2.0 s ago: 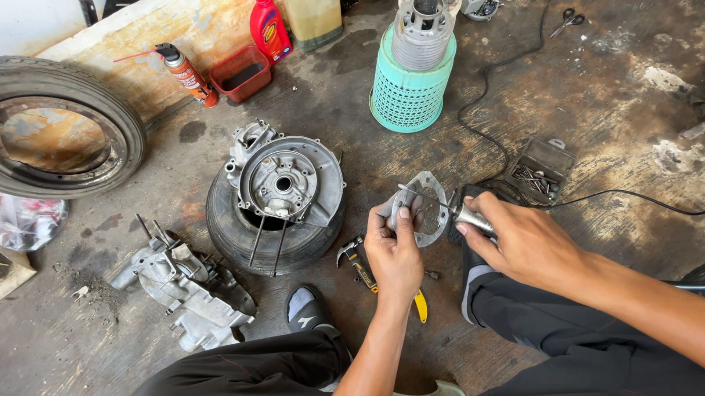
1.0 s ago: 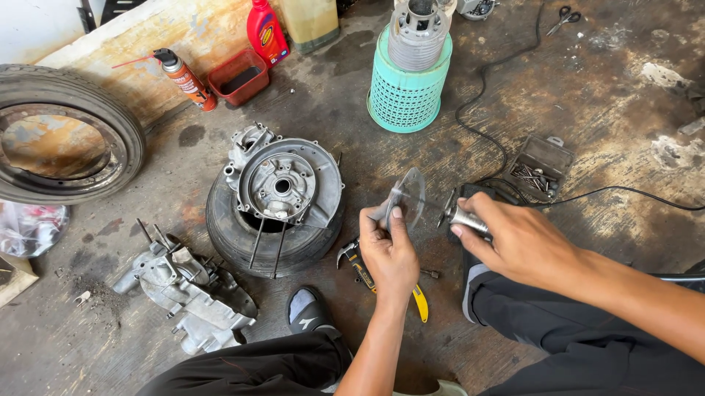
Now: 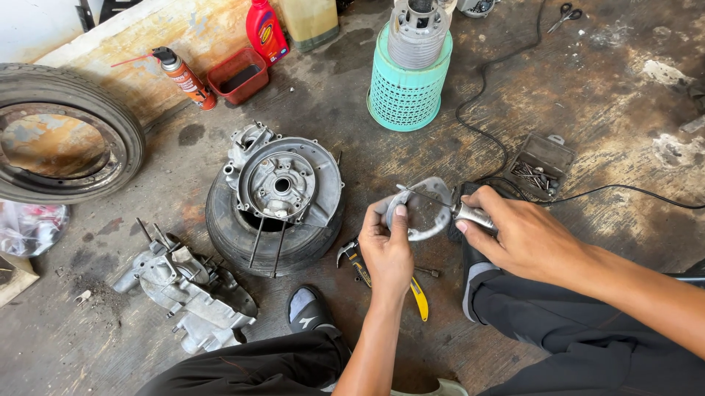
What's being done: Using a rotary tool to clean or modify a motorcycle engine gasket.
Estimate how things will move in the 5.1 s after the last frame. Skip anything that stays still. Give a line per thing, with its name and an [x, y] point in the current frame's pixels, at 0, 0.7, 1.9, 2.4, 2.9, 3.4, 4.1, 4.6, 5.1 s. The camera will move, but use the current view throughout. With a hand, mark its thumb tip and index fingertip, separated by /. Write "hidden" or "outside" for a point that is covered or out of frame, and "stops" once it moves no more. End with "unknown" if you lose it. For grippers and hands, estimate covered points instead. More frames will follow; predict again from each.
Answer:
silver metal cylinder gasket: [420, 209] [422, 224] [406, 210] [401, 204] [400, 203] [399, 208] [394, 208] [408, 210] [408, 212]
silver rotary tool handpiece: [474, 215] [470, 213] [489, 204] [470, 221] [467, 225] [474, 214] [474, 214] [485, 204] [486, 205]
left hand: [403, 208]/[404, 199] [414, 208]/[402, 184] [404, 209]/[401, 190] [395, 210]/[395, 192] [393, 211]/[392, 193] [393, 210]/[393, 195] stops
right hand: [472, 229]/[473, 209] [461, 232]/[457, 214] [478, 222]/[481, 197] [463, 235]/[478, 225] [461, 240]/[474, 231] [467, 225]/[484, 227] [466, 227]/[482, 221] [478, 216]/[491, 206] [481, 219]/[491, 200]

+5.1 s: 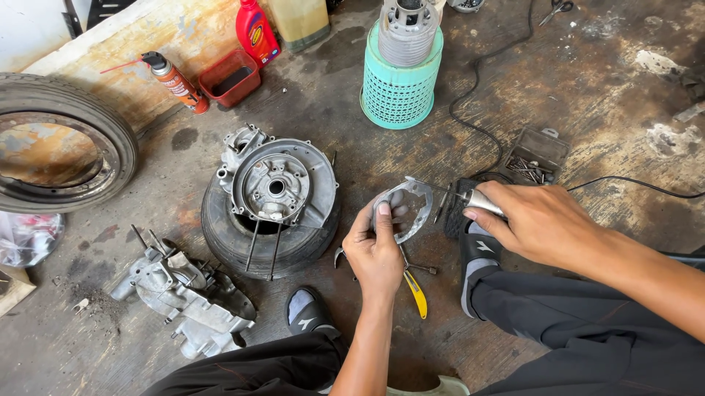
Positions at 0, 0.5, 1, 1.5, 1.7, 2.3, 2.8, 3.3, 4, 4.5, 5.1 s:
silver metal cylinder gasket: [402, 211] [388, 208] [389, 206] [388, 207] [401, 206] [409, 207] [409, 207] [434, 181] [487, 181] [480, 182] [488, 182]
silver rotary tool handpiece: [480, 201] [469, 210] [471, 206] [469, 205] [466, 207] [461, 208] [456, 212] [523, 165] [525, 156] [521, 158] [535, 161]
left hand: [384, 207]/[391, 194] [386, 211]/[384, 194] [387, 212]/[383, 194] [387, 212]/[383, 194] [387, 210]/[388, 194] [384, 207]/[385, 194] [381, 207]/[383, 194] [403, 182]/[404, 170] [436, 171]/[442, 178] [457, 171]/[457, 172] [461, 185]/[454, 182]
right hand: [475, 215]/[485, 196] [460, 225]/[473, 208] [463, 218]/[480, 211] [460, 219]/[477, 209] [460, 222]/[473, 208] [458, 219]/[460, 206] [452, 222]/[455, 210] [500, 183]/[507, 172] [514, 178]/[538, 178] [512, 183]/[532, 184] [534, 183]/[528, 179]

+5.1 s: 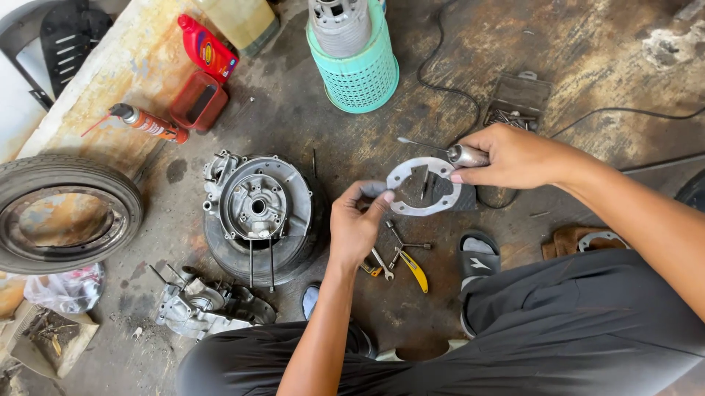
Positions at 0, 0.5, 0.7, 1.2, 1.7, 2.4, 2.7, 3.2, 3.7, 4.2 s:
silver metal cylinder gasket: [424, 186] [426, 190] [424, 193] [399, 178] [407, 177] [409, 177] [410, 177] [411, 187] [405, 187] [410, 206]
silver rotary tool handpiece: [468, 156] [475, 162] [471, 166] [474, 154] [466, 164] [469, 166] [468, 167] [469, 173] [464, 170] [458, 188]
left hand: [396, 195]/[390, 193] [393, 202]/[390, 196] [396, 199]/[394, 186] [389, 204]/[394, 203] [372, 202]/[383, 189] [410, 208]/[413, 210] [399, 203]/[414, 218] [382, 193]/[384, 191] [367, 192]/[380, 195] [439, 208]/[397, 169]
right hand: [468, 180]/[466, 174] [463, 185]/[468, 182] [459, 188]/[469, 188] [457, 174]/[446, 170] [455, 188]/[451, 187] [459, 189]/[458, 195] [460, 190]/[460, 195] [462, 196]/[463, 202] [455, 190]/[459, 197] [456, 212]/[455, 214]

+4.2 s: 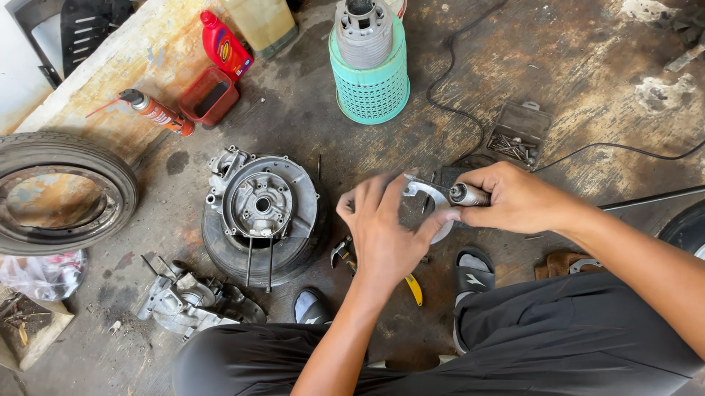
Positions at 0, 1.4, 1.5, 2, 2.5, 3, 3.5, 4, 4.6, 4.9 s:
silver metal cylinder gasket: [423, 209] [427, 212] [424, 208] [427, 208] [427, 214] [425, 216] [443, 245] [446, 231] [446, 220] [445, 218]
silver rotary tool handpiece: [469, 195] [478, 195] [479, 192] [482, 200] [474, 212] [472, 216] [476, 203] [482, 190] [485, 178] [484, 176]
left hand: [455, 211]/[415, 172] [429, 217]/[429, 210] [424, 212]/[422, 206] [425, 218]/[423, 225] [435, 219]/[434, 212] [436, 225]/[433, 221] [420, 217]/[427, 225] [418, 216]/[417, 215] [412, 219]/[411, 220] [420, 227]/[416, 221]
right hand: [466, 217]/[466, 219] [470, 217]/[468, 214] [469, 218]/[466, 207] [473, 210]/[461, 204] [472, 221]/[459, 213] [469, 225]/[458, 217] [472, 220]/[463, 225] [476, 213]/[472, 212] [470, 195]/[470, 195] [469, 195]/[471, 194]

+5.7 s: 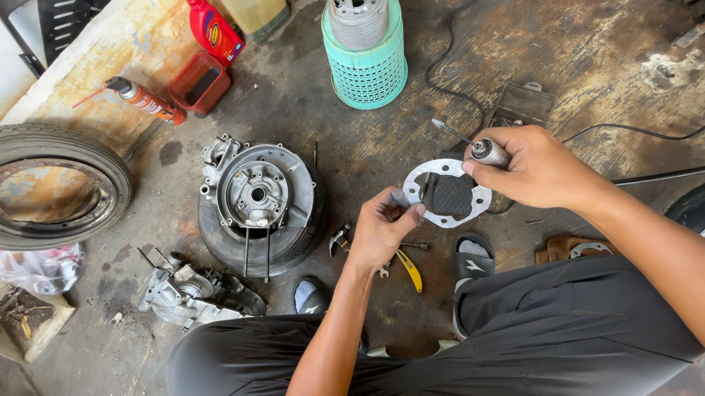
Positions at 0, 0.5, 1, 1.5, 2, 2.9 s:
silver metal cylinder gasket: [447, 192] [447, 191] [448, 190] [447, 189] [445, 190] [400, 165]
left hand: [422, 212]/[416, 211] [423, 211]/[415, 214] [423, 218]/[422, 209] [437, 221]/[440, 209] [437, 217]/[440, 213] [394, 187]/[397, 198]
right hand: [473, 169]/[473, 172] [475, 165]/[473, 165] [475, 161]/[475, 164] [475, 162]/[474, 165] [472, 163]/[472, 165] [487, 164]/[496, 158]

